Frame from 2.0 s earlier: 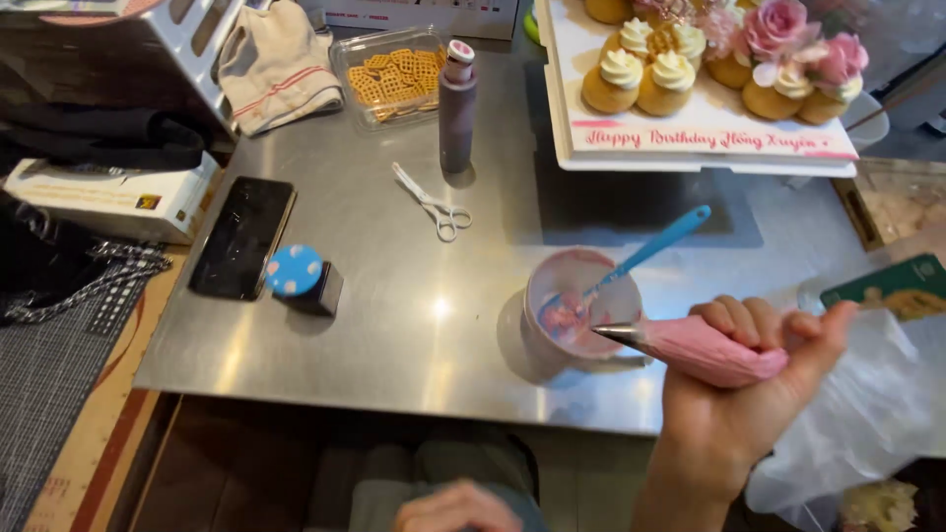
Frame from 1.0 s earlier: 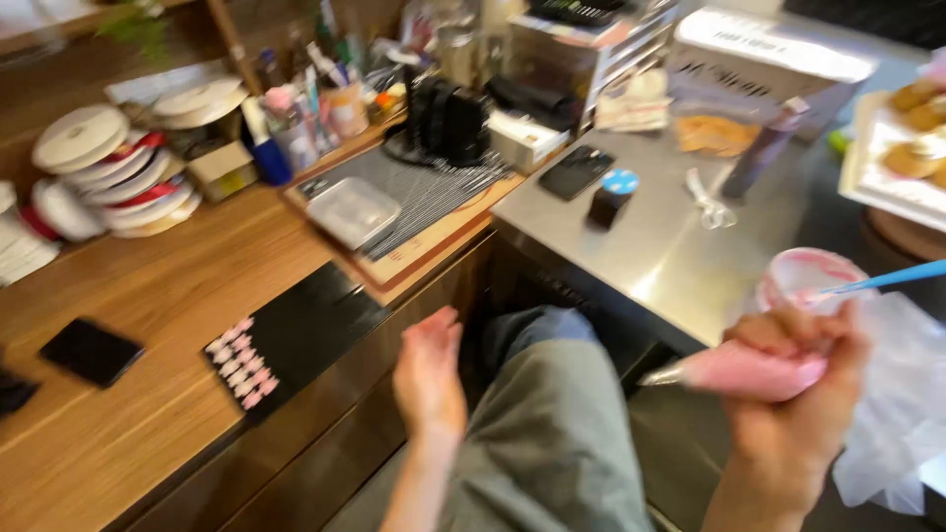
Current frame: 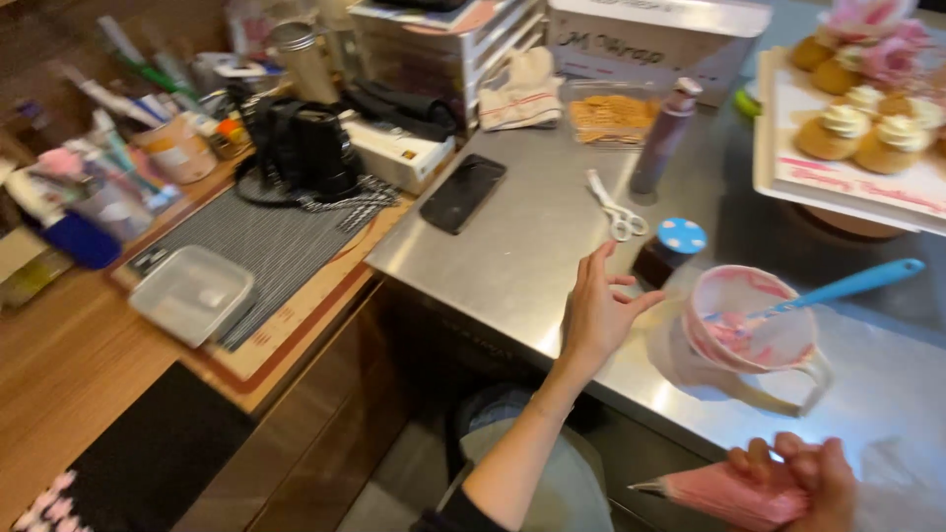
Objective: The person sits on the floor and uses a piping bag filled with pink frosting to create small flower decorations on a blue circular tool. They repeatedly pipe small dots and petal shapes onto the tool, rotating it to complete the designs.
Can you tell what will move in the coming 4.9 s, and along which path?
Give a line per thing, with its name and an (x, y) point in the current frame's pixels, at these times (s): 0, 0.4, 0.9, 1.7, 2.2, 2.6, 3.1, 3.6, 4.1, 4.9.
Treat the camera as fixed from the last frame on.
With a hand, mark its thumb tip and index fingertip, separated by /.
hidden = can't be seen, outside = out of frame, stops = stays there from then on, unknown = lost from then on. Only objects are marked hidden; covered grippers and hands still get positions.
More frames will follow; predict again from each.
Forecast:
piping bag of pink frosting: (736, 494) (699, 477) (723, 514) (781, 522) outside outside outside outside outside outside
blue round flower nail: (680, 235) (680, 235) (680, 235) (680, 235) (680, 235) (680, 235) (680, 235) (680, 235) (680, 235) (675, 212)
black board with frosting flowers: (136, 461) (131, 495) (236, 486) (538, 324) stops
left hand: (664, 296)/(615, 245) (187, 455)/(244, 442) (318, 501)/(313, 486) (593, 394)/(601, 428) (918, 484)/(888, 521) (879, 354)/(827, 361) (817, 242)/(798, 279) outside (730, 454)/(735, 443) (663, 224)/(663, 206)
right hand: (833, 440)/(802, 472) (780, 414)/(760, 458) (825, 461)/(792, 493) (871, 475)/(863, 435) outside outside outside outside outside outside

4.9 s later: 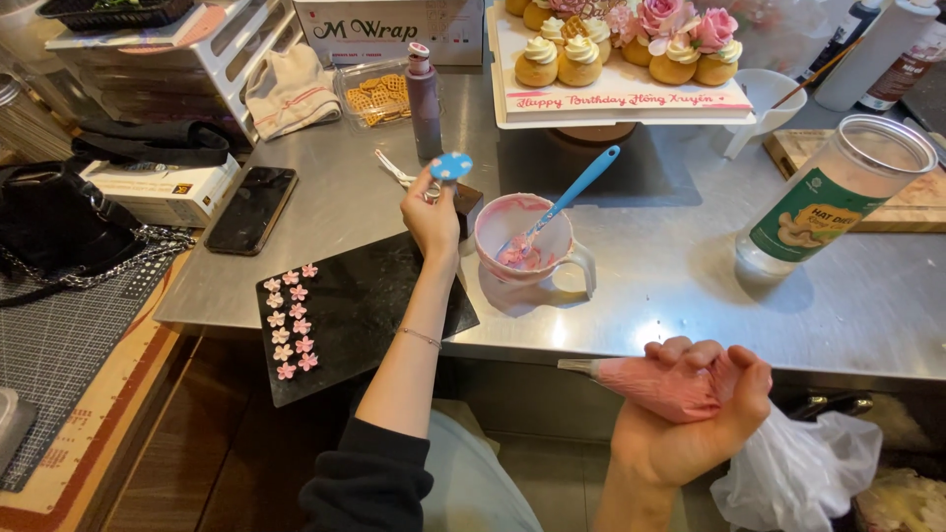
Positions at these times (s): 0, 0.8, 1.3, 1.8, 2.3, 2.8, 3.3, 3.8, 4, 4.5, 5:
piping bag of pink frosting: (673, 387) outside outside outside outside outside outside outside outside outside outside
blue round flower nail: (451, 167) (414, 497) (402, 507) (403, 511) (404, 513) (404, 512) (403, 512) (406, 510) (407, 509) (404, 511) (406, 518)
left hand: (451, 182)/(446, 165) (426, 489)/(419, 496) (422, 500)/(412, 500) (422, 498)/(413, 506) (422, 501)/(413, 500) (422, 500)/(413, 504) (427, 501)/(416, 507) (425, 499)/(413, 503) (427, 498)/(414, 501) (425, 501)/(412, 510) (420, 499)/(406, 507)
right hand: (760, 371)/(729, 358) outside outside outside outside outside outside outside outside outside outside

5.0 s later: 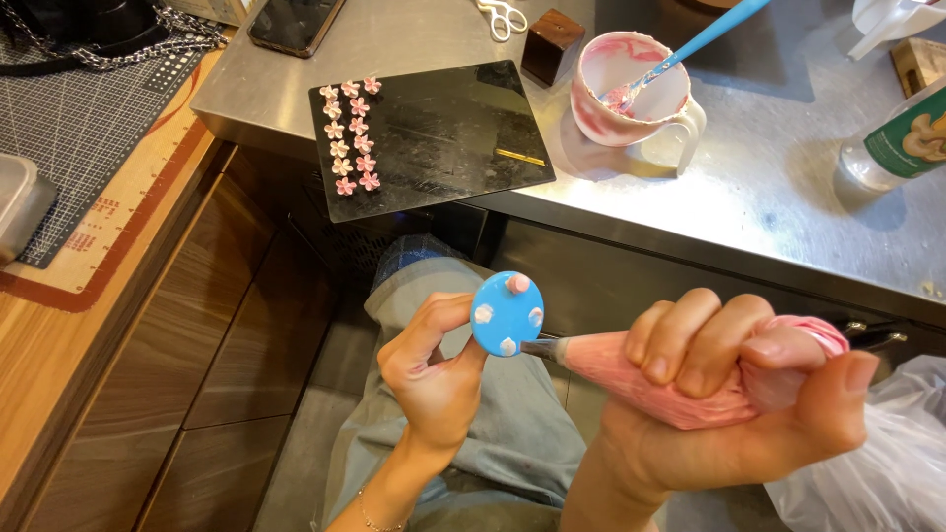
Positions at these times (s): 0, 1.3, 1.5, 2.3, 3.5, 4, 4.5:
piping bag of pink frosting: (677, 387) (677, 385) (677, 385) (704, 387) (676, 383) (680, 385) (683, 388)
right hand: (858, 370)/(748, 350) (853, 353)/(741, 346) (859, 357)/(747, 348) (913, 401)/(790, 360) (862, 364)/(744, 346) (874, 367)/(753, 347) (879, 371)/(760, 351)

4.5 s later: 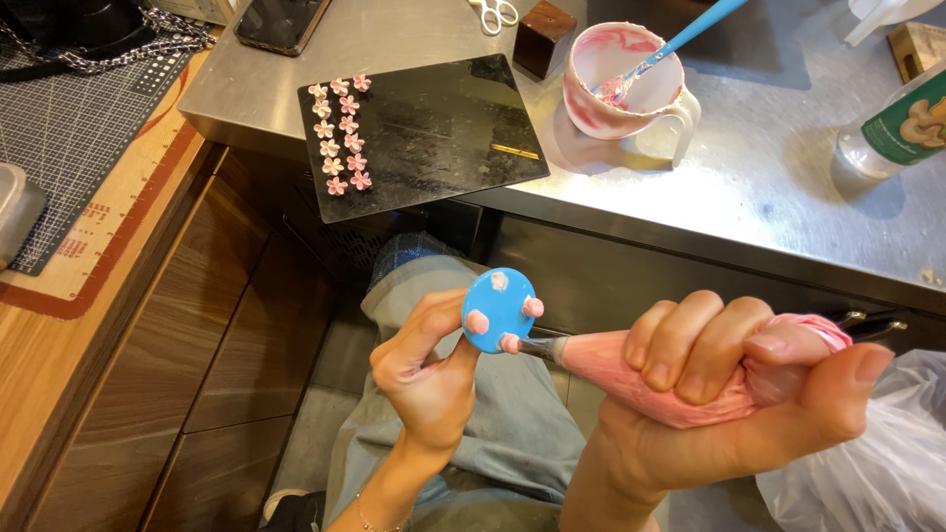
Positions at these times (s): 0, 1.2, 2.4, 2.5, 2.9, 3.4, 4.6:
piping bag of pink frosting: (674, 387) (662, 377) (665, 379) (666, 379) (672, 382) (678, 381) (746, 488)
blue round flower nail: (500, 310) (506, 299) (504, 301) (503, 301) (503, 302) (502, 301) (579, 253)
left hand: (489, 313)/(485, 324) (487, 303)/(499, 315) (488, 306)/(499, 314) (488, 306)/(499, 316) (487, 307)/(500, 317) (482, 302)/(506, 334) (570, 268)/(578, 273)
right hand: (871, 368)/(751, 349) (843, 360)/(719, 334) (863, 367)/(729, 338) (863, 366)/(732, 338) (868, 372)/(737, 340) (874, 371)/(740, 346) outside/(767, 473)

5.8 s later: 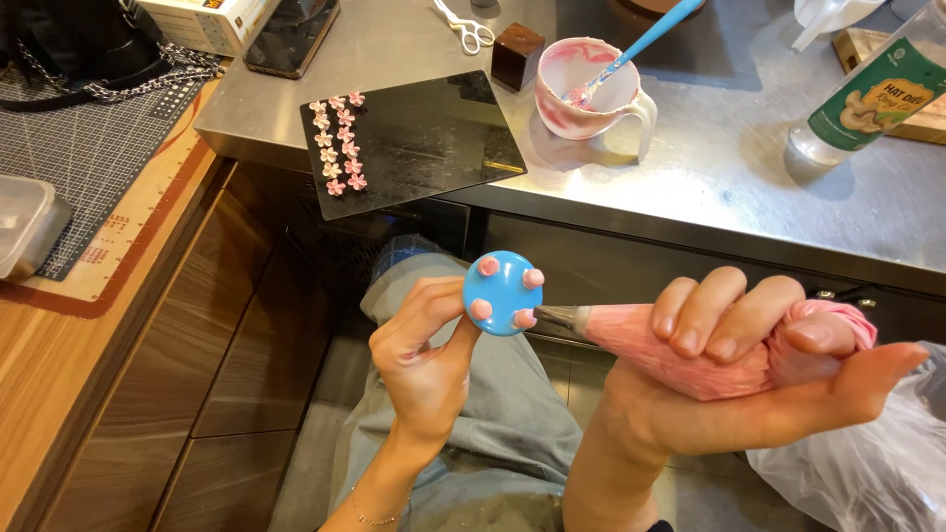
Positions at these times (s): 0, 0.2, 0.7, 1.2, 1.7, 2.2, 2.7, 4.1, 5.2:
piping bag of pink frosting: (695, 358) (693, 358) (687, 360) (689, 361) (691, 357) (689, 357) (686, 358) (713, 340) (697, 358)
blue round flower nail: (503, 293) (502, 294) (499, 294) (498, 293) (498, 293) (500, 294) (499, 295) (501, 309) (497, 320)
left hand: (489, 301)/(486, 311) (488, 301)/(484, 312) (488, 302)/(482, 311) (487, 302)/(481, 310) (488, 301)/(482, 311) (490, 303)/(484, 310) (488, 304)/(483, 311) (489, 310)/(489, 313) (479, 320)/(482, 325)
right hand: (907, 372)/(775, 340) (906, 373)/(774, 339) (894, 371)/(765, 340) (896, 376)/(768, 342) (893, 376)/(771, 342) (890, 374)/(772, 338) (890, 376)/(768, 341) (924, 362)/(807, 312) (907, 382)/(779, 339)

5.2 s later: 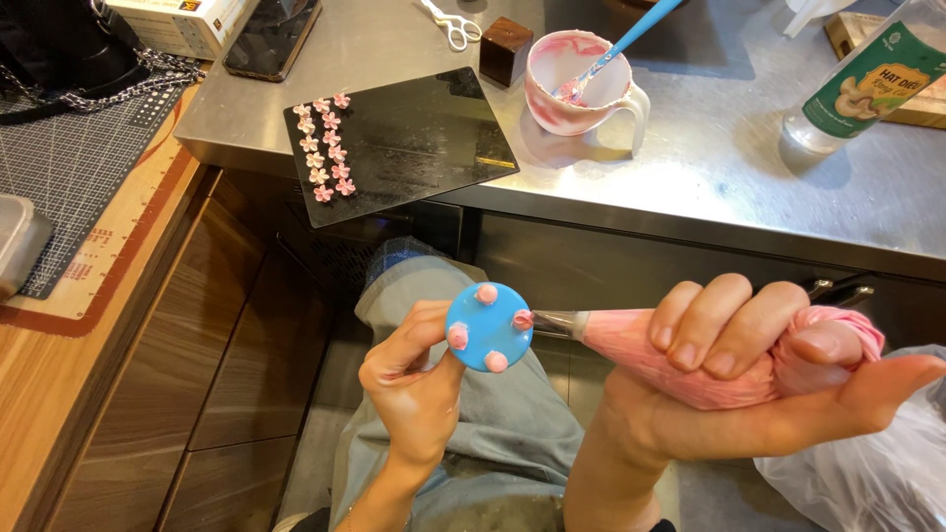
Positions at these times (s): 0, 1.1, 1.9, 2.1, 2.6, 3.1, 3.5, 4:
piping bag of pink frosting: (695, 368) (695, 362) (692, 367) (704, 385) (721, 350) (704, 356) (696, 356) (699, 350)
blue round flower nail: (489, 327) (492, 329) (491, 327) (489, 329) (512, 336) stops
left hand: (471, 328)/(474, 333) (473, 329)/(478, 334) (469, 328)/(479, 334) (470, 329)/(473, 336) (497, 335)/(501, 347) stops
right hand: (915, 392)/(780, 347) (911, 389)/(776, 347) (907, 392)/(780, 343) (927, 417)/(813, 371) (945, 364)/(820, 323) (921, 367)/(782, 329) (906, 366)/(774, 321) (906, 368)/(776, 325)

